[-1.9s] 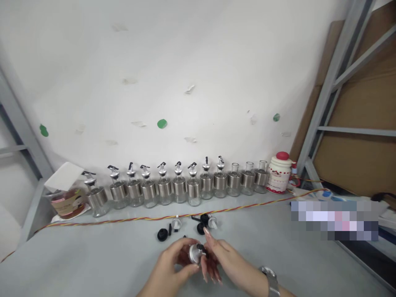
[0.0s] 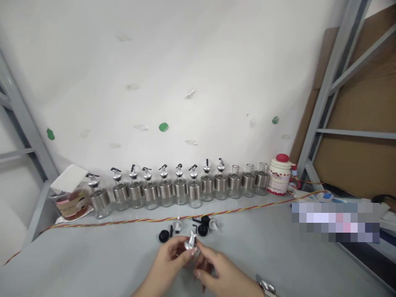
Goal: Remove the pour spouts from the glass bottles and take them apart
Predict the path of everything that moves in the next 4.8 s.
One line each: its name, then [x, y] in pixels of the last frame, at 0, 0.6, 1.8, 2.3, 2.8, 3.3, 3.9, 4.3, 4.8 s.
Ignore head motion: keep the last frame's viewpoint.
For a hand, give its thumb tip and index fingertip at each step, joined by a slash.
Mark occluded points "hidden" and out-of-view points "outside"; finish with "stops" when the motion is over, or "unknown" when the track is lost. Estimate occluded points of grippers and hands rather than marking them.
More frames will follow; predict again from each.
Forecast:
silver pour spout: [191, 243] [198, 252] [199, 261] [200, 259] [212, 248] [225, 216] [223, 226] stops
small black spout lever: [194, 229] [192, 244] hidden hidden [164, 234] [174, 234] [185, 235] stops
glass bottle with steel sleeve: [221, 186] [221, 186] [221, 186] [221, 186] [221, 186] [221, 186] [221, 186] [220, 186] [216, 210]
silver pour spout: [221, 167] [221, 167] [221, 167] [221, 167] [221, 167] [221, 167] [221, 167] [221, 166] [246, 190]
small black spout lever: [221, 160] [221, 160] [221, 160] [221, 160] [221, 160] [221, 160] [221, 160] [221, 160] [221, 170]
left hand: [195, 250]/[193, 243] [197, 253]/[203, 258] [191, 252]/[193, 254] [194, 250]/[200, 249] [169, 223]/[177, 237] [179, 233]/[179, 236] [180, 239]/[183, 231] [185, 250]/[192, 246] [191, 249]/[188, 225]
right hand: [197, 273]/[188, 244] [199, 262]/[193, 246] [201, 268]/[199, 266] [198, 268]/[201, 272] [206, 251]/[204, 250] [225, 220]/[221, 208] [223, 202]/[220, 189] [219, 169]/[221, 166] [237, 193]/[236, 188]

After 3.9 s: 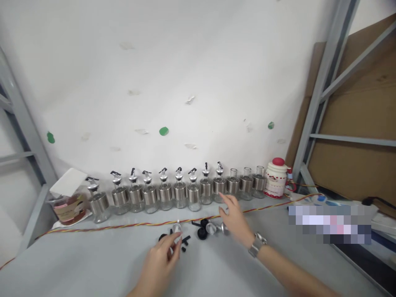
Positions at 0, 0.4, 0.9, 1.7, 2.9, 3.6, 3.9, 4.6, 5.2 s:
glass bottle with steel sleeve: [219, 189] [219, 189] [216, 213] [201, 259] [198, 264] [209, 252] [226, 197] [219, 189] [221, 190]
silver pour spout: [220, 170] [219, 169] [245, 193] [222, 219] hidden hidden [189, 245] [192, 261] [192, 259]
black ribbed stopper: hidden hidden hidden hidden hidden hidden [194, 245] [197, 265] [196, 263]
small black spout lever: [220, 164] [219, 163] [220, 173] [224, 210] hidden hidden hidden hidden hidden
left hand: [180, 242]/[183, 235] [185, 254]/[192, 249] [191, 252]/[189, 228] [203, 285]/[199, 255] [204, 296]/[204, 253] [183, 246]/[192, 247] [188, 247]/[191, 236] [187, 249]/[188, 237] [187, 250]/[185, 229]
right hand: [222, 205]/[219, 192] [218, 172]/[220, 169] [235, 196]/[235, 191] [212, 215]/[219, 225] unknown

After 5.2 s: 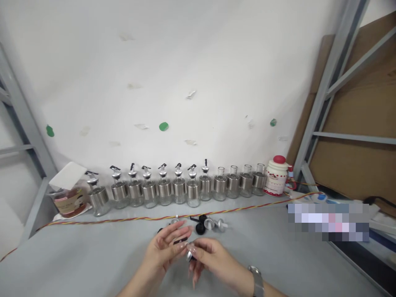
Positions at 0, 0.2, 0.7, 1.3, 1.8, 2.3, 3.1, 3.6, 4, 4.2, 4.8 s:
silver pour spout: [190, 253] [194, 239] [192, 247] [196, 252] [193, 249] [196, 248] [196, 253] [194, 246] [183, 237] [180, 233] [193, 251]
black ribbed stopper: [194, 257] [195, 254] [198, 247] [201, 253] [198, 251] [201, 250] [202, 256] [200, 247] [216, 217] [229, 215] [228, 220]
small black spout lever: hidden [187, 233] [183, 248] [187, 249] [181, 260] [188, 251] [186, 252] [184, 243] [173, 247] hidden hidden
left hand: [185, 244]/[183, 224] [186, 246]/[185, 232] [184, 252]/[183, 255] [189, 253]/[188, 266] [190, 239]/[187, 262] [188, 256]/[192, 255] [188, 256]/[190, 257] [188, 246]/[187, 262] [178, 231]/[174, 257] [177, 226]/[175, 249] [188, 242]/[188, 262]
right hand: [191, 245]/[188, 254] [195, 241]/[192, 244] [199, 230]/[192, 256] [196, 232]/[198, 255] [197, 240]/[202, 259] [198, 230]/[198, 251] [198, 234]/[199, 250] [199, 233]/[201, 250] [214, 220]/[214, 224] [224, 210]/[230, 217] [195, 269]/[189, 231]

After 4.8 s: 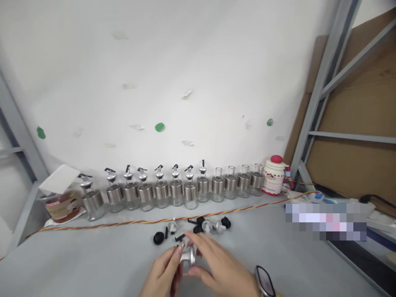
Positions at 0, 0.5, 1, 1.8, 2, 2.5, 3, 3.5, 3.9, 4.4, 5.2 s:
silver pour spout: [189, 256] [192, 261] [190, 256] [190, 246] [191, 246] [215, 212] [201, 232] [190, 256] [189, 262] [193, 273] [193, 266]
small black spout lever: hidden hidden hidden hidden hidden [205, 206] [193, 224] [178, 257] [182, 266] hidden hidden
left hand: [184, 247]/[185, 268] [190, 256]/[184, 268] [185, 250]/[177, 263] [185, 244]/[183, 253] [185, 243]/[182, 253] [174, 232]/[165, 250] [171, 228]/[175, 236] [184, 255]/[186, 254] [180, 253]/[182, 261] [182, 261]/[189, 265] [183, 250]/[189, 259]
right hand: [192, 275]/[185, 235] [194, 271]/[184, 256] [191, 269]/[185, 242] [194, 250]/[185, 239] [193, 248]/[185, 241] [213, 216]/[208, 211] [200, 238]/[199, 224] [193, 274]/[187, 234] [192, 276]/[187, 243] [192, 279]/[191, 273] [192, 271]/[191, 273]

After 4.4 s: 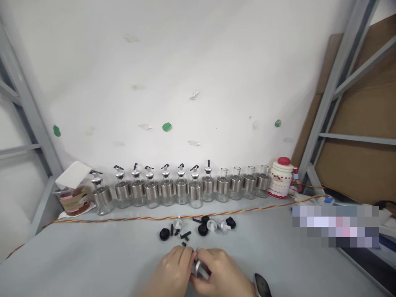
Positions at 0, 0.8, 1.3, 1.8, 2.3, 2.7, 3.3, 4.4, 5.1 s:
silver pour spout: [199, 268] [198, 262] [231, 212] [233, 214] [236, 216] stops
glass bottle with steel sleeve: [208, 188] [208, 188] [208, 188] [208, 188] [207, 190] [217, 188] [199, 256] stops
silver pour spout with black lever: [208, 168] [208, 168] [208, 168] [208, 168] [209, 168] [233, 172] [220, 216] [223, 214] [221, 212]
left hand: [188, 256]/[194, 261] [189, 247]/[194, 255] [177, 225]/[175, 242] [177, 224]/[177, 226] [179, 233]/[180, 239] [177, 232]/[179, 235] [201, 282]/[196, 238] [183, 257]/[198, 260] [193, 257]/[201, 259]
right hand: [198, 274]/[196, 269] [198, 267]/[197, 269] [224, 215]/[223, 208] [218, 199]/[217, 195] [207, 171]/[210, 168] [224, 178]/[226, 180] [211, 223]/[210, 227] [222, 216]/[218, 225] [222, 212]/[225, 228]

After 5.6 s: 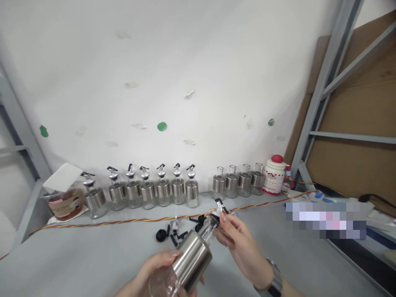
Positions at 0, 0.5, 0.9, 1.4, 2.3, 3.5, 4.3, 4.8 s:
glass bottle with steel sleeve: [191, 261] [192, 259] [198, 269] [191, 247] [203, 251] [205, 189] stops
silver pour spout with black lever: [220, 210] [216, 213] [229, 203] [214, 214] [186, 236] [178, 237] [189, 244] [193, 254]
left hand: [179, 250]/[201, 270] [182, 249]/[204, 271] [188, 282]/[193, 262] [184, 248]/[195, 245] [187, 247]/[195, 242] [181, 241]/[173, 220] [185, 247]/[187, 240] [186, 255]/[187, 252]
right hand: [220, 214]/[212, 221] [221, 210]/[217, 228] [232, 198]/[223, 212] [194, 262]/[190, 257] [202, 240]/[203, 231] [196, 223]/[187, 238] [192, 251]/[186, 239] [188, 281]/[186, 253]

